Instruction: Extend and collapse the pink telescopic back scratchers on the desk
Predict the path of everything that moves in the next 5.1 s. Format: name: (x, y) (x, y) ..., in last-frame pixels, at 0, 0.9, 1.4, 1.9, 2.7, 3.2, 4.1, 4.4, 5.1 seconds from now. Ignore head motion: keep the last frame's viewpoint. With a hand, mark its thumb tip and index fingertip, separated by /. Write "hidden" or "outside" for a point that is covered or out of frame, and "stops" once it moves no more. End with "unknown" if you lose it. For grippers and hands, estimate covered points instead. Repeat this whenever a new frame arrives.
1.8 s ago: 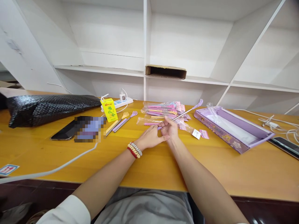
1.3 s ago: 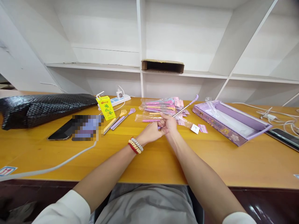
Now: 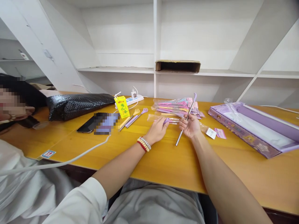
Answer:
purple telescopic back scratcher: (186, 120) (177, 123) (176, 120) (178, 116) (175, 125) (171, 127) (151, 117) (143, 117) (138, 122)
purple handle grip: (166, 122) (140, 117) (128, 121) stops
left hand: (169, 122)/(169, 122) (139, 120)/(137, 120) (156, 117)/(155, 119) (159, 122)/(157, 124) (167, 128)/(155, 131) (167, 129)/(163, 132) (149, 121)/(147, 122) (142, 120)/(140, 122) (154, 124)/(156, 117)
right hand: (188, 112)/(187, 117) (182, 115)/(179, 119) (177, 117)/(175, 120) (206, 110)/(202, 112) (189, 117)/(187, 115) (179, 119)/(178, 119) (180, 114)/(177, 114) (178, 115)/(176, 117) (178, 123)/(176, 122)

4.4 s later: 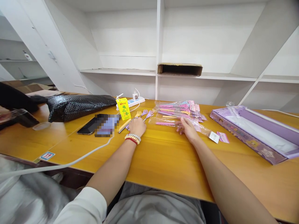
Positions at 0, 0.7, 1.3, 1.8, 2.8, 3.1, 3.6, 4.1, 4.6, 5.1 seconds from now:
purple telescopic back scratcher: (145, 119) (139, 125) stops
pink telescopic back scratcher: (173, 124) (173, 124) (176, 128) (176, 127) (180, 125) (181, 124) (180, 124) (177, 122) (181, 124) (178, 123)
pink handle grip: (162, 123) (162, 123) (167, 128) (165, 127) (169, 126) (170, 127) (168, 126) (160, 124) (168, 127) (161, 126)
clear plastic wrapper with pink label: (177, 125) (177, 125) (182, 128) (181, 127) (197, 121) (197, 120) (196, 121) (191, 122) (194, 121) (199, 121)
left hand: (144, 122)/(142, 124) (156, 127)/(158, 120) (164, 129)/(164, 129) (160, 128)/(163, 127) (165, 125)/(165, 127) (168, 127)/(169, 128) (169, 127)/(171, 127) (157, 120)/(156, 125) (169, 125)/(167, 129) (165, 124)/(166, 124)
right hand: (181, 118)/(178, 120) (180, 126)/(178, 125) (183, 129)/(184, 124) (185, 122)/(182, 121) (185, 118)/(184, 120) (186, 117)/(183, 118) (184, 116)/(180, 117) (192, 114)/(190, 117) (194, 113)/(190, 117) (202, 115)/(200, 117)

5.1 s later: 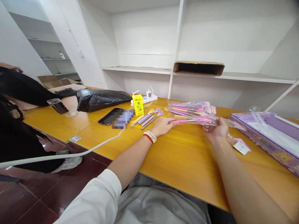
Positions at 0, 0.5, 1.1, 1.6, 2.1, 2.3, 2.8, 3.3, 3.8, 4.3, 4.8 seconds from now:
pink telescopic back scratcher: (192, 122) (177, 106) (186, 119) (188, 123) (190, 121) (190, 119) (186, 123) (186, 124) (191, 124) stops
pink handle grip: (178, 122) (166, 113) (173, 122) (175, 123) (179, 122) (179, 122) (176, 124) (177, 124) (179, 126) stops
clear plastic wrapper with pink label: (215, 123) (205, 122) (195, 128) stops
left hand: (178, 123)/(178, 123) (169, 112)/(166, 118) (178, 122)/(173, 126) (178, 124)/(173, 127) (178, 121)/(170, 129) (177, 120)/(171, 128) (180, 124)/(174, 127) (177, 124)/(176, 125) (183, 126)/(180, 128) (182, 126)/(181, 126) (184, 127)/(180, 131)
right hand: (219, 117)/(216, 119) (208, 117)/(208, 121) (216, 112)/(198, 116) (203, 116)/(203, 119) (208, 116)/(203, 115) (203, 116)/(201, 117) (201, 116)/(199, 121) (197, 116)/(197, 119) (197, 115)/(197, 118) (200, 114)/(194, 118) (187, 118)/(183, 124)

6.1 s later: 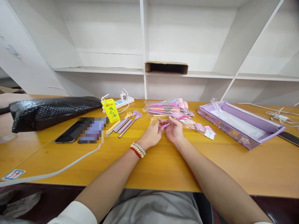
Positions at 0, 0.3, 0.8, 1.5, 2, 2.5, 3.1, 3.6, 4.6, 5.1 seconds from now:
pink telescopic back scratcher: (174, 121) (177, 121) (177, 122) (167, 117) (188, 113) (190, 116) (167, 116) (160, 127) (180, 119) (161, 125)
pink handle grip: (164, 126) (166, 127) (164, 128) (150, 120) (130, 114) (113, 114) (123, 120) (143, 128) (113, 117) (138, 128)
left hand: (164, 129)/(164, 124) (171, 137)/(167, 123) (171, 134)/(162, 126) (153, 120)/(150, 123) (128, 115)/(131, 114) (118, 112)/(120, 115) (129, 111)/(127, 119) (166, 127)/(158, 128) (119, 110)/(120, 117) (161, 123)/(151, 130)
right hand: (169, 116)/(170, 123) (170, 114)/(176, 122) (173, 110)/(176, 123) (176, 110)/(176, 113) unknown

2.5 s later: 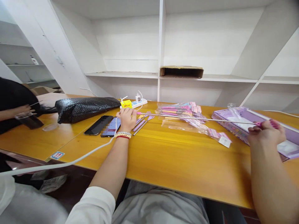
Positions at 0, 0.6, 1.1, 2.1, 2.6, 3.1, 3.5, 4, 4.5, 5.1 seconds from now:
pink telescopic back scratcher: (203, 119) (180, 119) (172, 128) (193, 122) (173, 126) (181, 124) (180, 123) (186, 124) (185, 122) (193, 122)
pink handle grip: (130, 113) (138, 119) (155, 128) (130, 116) (151, 128) (173, 126) (173, 126) (177, 130) (175, 127) (178, 128)
left hand: (135, 111)/(136, 114) (144, 111)/(141, 118) (178, 129)/(169, 129) (136, 110)/(135, 116) (173, 124)/(162, 130) (176, 127)/(174, 127) (175, 127)/(173, 127) (183, 137)/(179, 132) (182, 136)/(178, 127) (182, 129)/(177, 131)

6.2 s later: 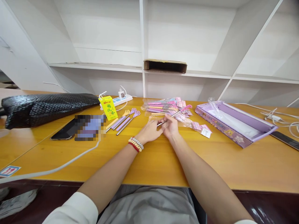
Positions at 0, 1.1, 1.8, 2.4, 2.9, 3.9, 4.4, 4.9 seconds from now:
pink telescopic back scratcher: (174, 115) (185, 113) (188, 112) (190, 114) (194, 117) (184, 116) (181, 117) (181, 116)
pink handle grip: (159, 124) (161, 127) (163, 126) (160, 128) (158, 126) (150, 123) (143, 121) hidden
left hand: (163, 128)/(161, 126) (165, 133)/(165, 128) (168, 131)/(164, 126) (171, 132)/(160, 133) (167, 131)/(158, 129) (151, 127)/(149, 126) (141, 123)/(142, 123) (137, 123)/(134, 122)
right hand: (165, 113)/(168, 119) (171, 108)/(173, 121) (165, 113)/(173, 119) (175, 113)/(183, 116) (184, 111)/(189, 117) (181, 113)/(183, 119) (178, 113)/(180, 119) (177, 113)/(180, 118)

